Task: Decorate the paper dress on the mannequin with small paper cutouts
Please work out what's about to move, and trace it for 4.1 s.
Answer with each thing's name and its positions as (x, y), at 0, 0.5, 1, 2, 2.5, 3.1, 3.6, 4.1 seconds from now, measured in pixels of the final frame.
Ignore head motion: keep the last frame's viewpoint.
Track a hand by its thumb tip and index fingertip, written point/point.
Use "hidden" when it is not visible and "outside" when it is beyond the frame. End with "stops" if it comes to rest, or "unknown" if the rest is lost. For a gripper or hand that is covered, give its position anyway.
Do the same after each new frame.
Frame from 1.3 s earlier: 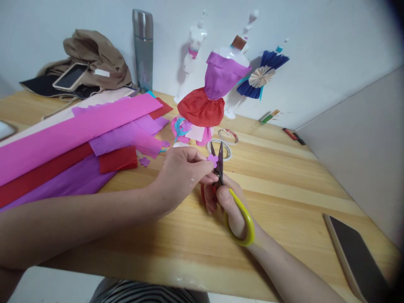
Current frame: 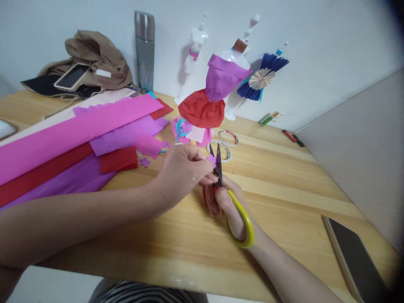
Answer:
left hand: (211, 164)/(212, 171) (208, 164)/(210, 169) (208, 165)/(211, 167) (199, 162)/(202, 166) (198, 164)/(201, 165) (218, 164)/(204, 180) (213, 167)/(207, 179) (213, 167)/(213, 174)
right hand: (216, 188)/(204, 193) (217, 188)/(200, 189) (218, 190)/(200, 191) (216, 192)/(198, 195) (218, 192)/(197, 192) (225, 191)/(199, 185) (220, 191)/(199, 185) (218, 190)/(205, 191)

